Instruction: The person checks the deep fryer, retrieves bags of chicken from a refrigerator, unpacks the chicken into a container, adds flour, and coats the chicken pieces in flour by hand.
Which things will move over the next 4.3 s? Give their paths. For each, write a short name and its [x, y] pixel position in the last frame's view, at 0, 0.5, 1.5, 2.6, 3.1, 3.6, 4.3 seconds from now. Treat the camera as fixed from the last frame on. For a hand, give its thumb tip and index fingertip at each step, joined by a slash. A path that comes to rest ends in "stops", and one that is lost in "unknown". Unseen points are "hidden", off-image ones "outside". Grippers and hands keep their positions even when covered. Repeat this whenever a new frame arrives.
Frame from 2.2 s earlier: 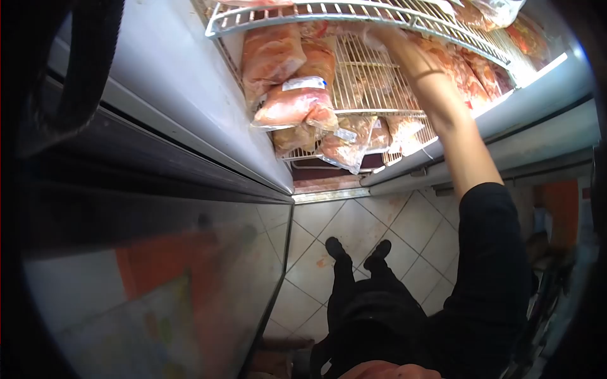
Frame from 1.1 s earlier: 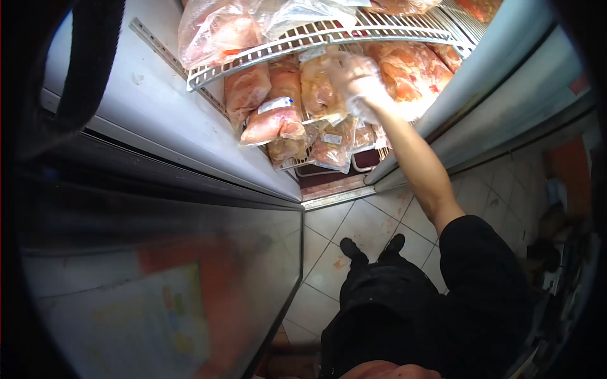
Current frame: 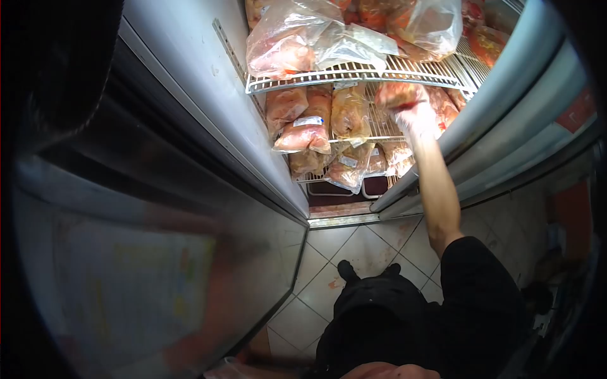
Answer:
red-printed bag of chicken: [400, 96] [414, 186] [492, 318] [539, 332] [553, 332] hidden hidden
clear bag of yellowish chicken: [351, 114] [354, 107] [478, 265] [567, 255] [575, 260] [570, 298] hidden
left hand: [309, 276]/[306, 276] [371, 92]/[360, 88] [495, 261]/[495, 256] [572, 255]/[571, 257] [579, 262]/[578, 263] unknown
right hand: [413, 86]/[397, 83] [458, 225]/[442, 219] [508, 336]/[509, 328] [553, 330]/[553, 328] unknown

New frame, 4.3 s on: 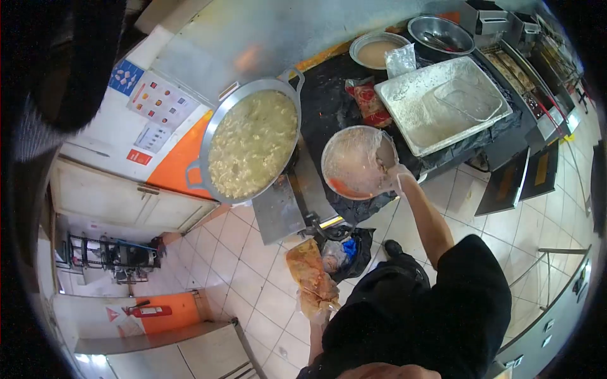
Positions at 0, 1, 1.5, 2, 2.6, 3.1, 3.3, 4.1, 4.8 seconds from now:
clear bag of yellowish chicken: [311, 275] [350, 197] [348, 188] [357, 119] [365, 136] stops
stained white plastic bowl: [358, 162] [321, 66] stops
rectangular flour tub: [443, 104] [443, 104] [443, 104] [443, 104] [446, 104] [445, 111] [445, 117] stops
left hand: [327, 291]/[316, 276] [360, 204]/[357, 197] [363, 193]/[351, 189] [359, 141]/[364, 144] [377, 186]/[370, 191] [365, 188]/[372, 195] [360, 200]/[364, 209] [355, 187]/[358, 196] [367, 84]/[363, 85]
right hand: [388, 184]/[390, 178] [341, 88]/[340, 87] [393, 187]/[388, 184] [455, 166]/[450, 164] [494, 84]/[493, 82] [495, 91]/[492, 88] [493, 88]/[490, 86] [490, 77]/[489, 76] [432, 78]/[433, 79]

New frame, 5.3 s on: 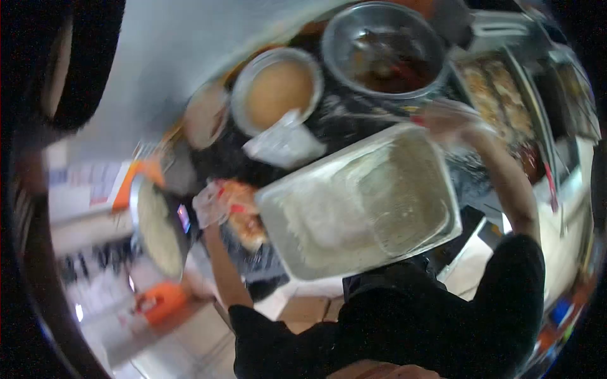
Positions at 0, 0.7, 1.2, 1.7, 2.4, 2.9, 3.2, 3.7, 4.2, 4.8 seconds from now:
red-printed bag of chicken: [235, 197] [242, 220] [245, 221] [244, 222] [230, 221] [233, 226] [233, 226] [233, 226] [230, 213] [206, 229]
wire mesh basket: [392, 192] [392, 192] [392, 192] [392, 192] [392, 192] [397, 199] [391, 207] [422, 172] [427, 176] [427, 176]
red-handled knife: [389, 117] [299, 206] [257, 205] [260, 212] [363, 110] [346, 129] stops
left hand: [223, 194]/[219, 189] [227, 209]/[222, 203] [234, 215]/[230, 212] [237, 216]/[233, 214] [178, 235]/[179, 230] [184, 242]/[187, 244] [186, 237]/[189, 242] [185, 234]/[189, 238] [179, 236]/[182, 236] [204, 256]/[208, 235]
right hand: [413, 126]/[418, 125] [313, 244]/[323, 244] [259, 226]/[274, 232] [256, 238]/[266, 244] [379, 119]/[383, 112] [410, 203]/[418, 189] [376, 236]/[381, 225] [442, 214]/[440, 203] [222, 217]/[218, 206] [157, 212]/[163, 206]

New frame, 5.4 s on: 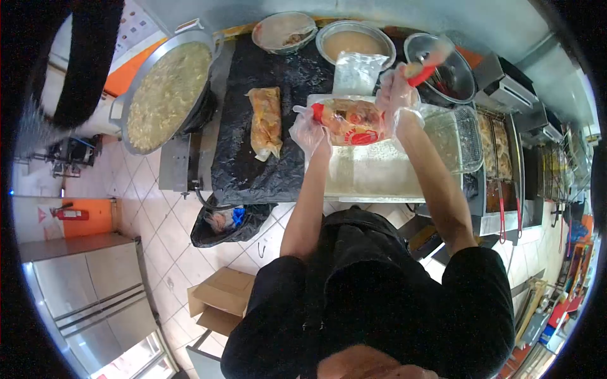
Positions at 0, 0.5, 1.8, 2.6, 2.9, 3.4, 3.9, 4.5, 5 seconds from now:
red-printed bag of chicken: [353, 121] [394, 136] [214, 226] [219, 225] stops
pile of raw chicken pieces: hidden hidden hidden [358, 132] [358, 132] [366, 126] [373, 138] [369, 142] [372, 135]
left hand: [311, 111]/[314, 112] [406, 117]/[403, 112] [216, 242]/[219, 243] [214, 198]/[214, 191] [344, 162]/[343, 164] [363, 142]/[357, 148] [365, 140]/[359, 142] [346, 114]/[344, 120] [374, 118]/[364, 111]
right hand: [400, 66]/[388, 81] [418, 117]/[406, 119] [204, 223]/[202, 218] [342, 172]/[342, 160] [408, 147]/[406, 144] [378, 166]/[367, 159] [383, 139]/[381, 129] [383, 139]/[375, 128] [385, 155]/[382, 146]

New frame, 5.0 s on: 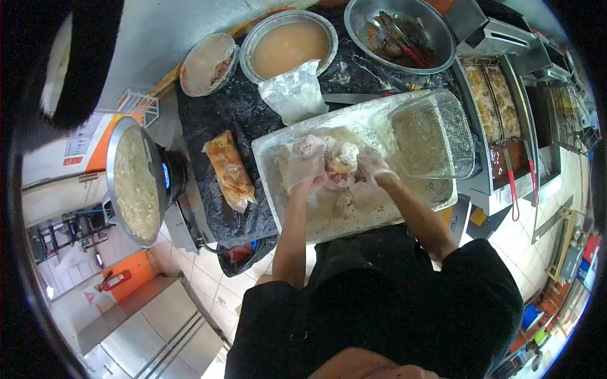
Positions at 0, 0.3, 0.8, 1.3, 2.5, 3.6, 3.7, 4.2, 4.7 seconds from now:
pile of raw chicken pieces: [332, 163] [331, 169] [336, 178] [332, 171] [329, 180] [345, 186] [342, 180] [335, 166] [331, 169]
left hand: [323, 153]/[311, 144] [309, 153]/[306, 147] [316, 179]/[319, 169] [299, 144]/[291, 138] [287, 165]/[292, 172] [319, 183]/[320, 180] [331, 184]/[329, 178] [321, 185]/[313, 167] [313, 143]/[300, 133]
right hand: [360, 167]/[355, 156] [369, 130]/[357, 127] [360, 155]/[355, 149] [336, 139]/[330, 131] [355, 159]/[345, 156] [384, 180]/[378, 170] [371, 183]/[365, 173] [364, 172]/[358, 157] [352, 143]/[340, 136]

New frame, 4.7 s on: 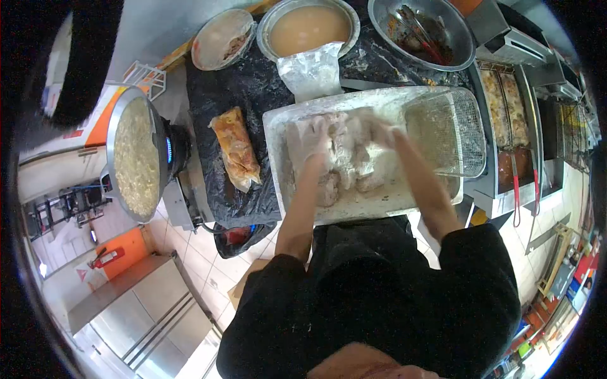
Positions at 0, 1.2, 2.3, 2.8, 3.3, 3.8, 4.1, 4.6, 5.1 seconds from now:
pile of raw chicken pieces: [343, 153] [339, 163] [336, 167] [343, 178] [341, 156] [340, 152] [336, 157] [340, 171] [352, 161]
left hand: [326, 126]/[314, 115] [314, 158]/[301, 143] [317, 150]/[319, 149] [343, 159]/[346, 149] [311, 135]/[300, 125] [310, 141]/[306, 145] [310, 153]/[304, 159] [310, 163]/[315, 159] [366, 152]/[367, 146]
right hand: [367, 129]/[355, 122] [376, 159]/[372, 144] [347, 179]/[350, 161] [367, 184]/[367, 171] [370, 129]/[376, 116] [317, 24]/[320, 22] [356, 48]/[354, 43] [384, 155]/[390, 153] [375, 159]/[373, 144]

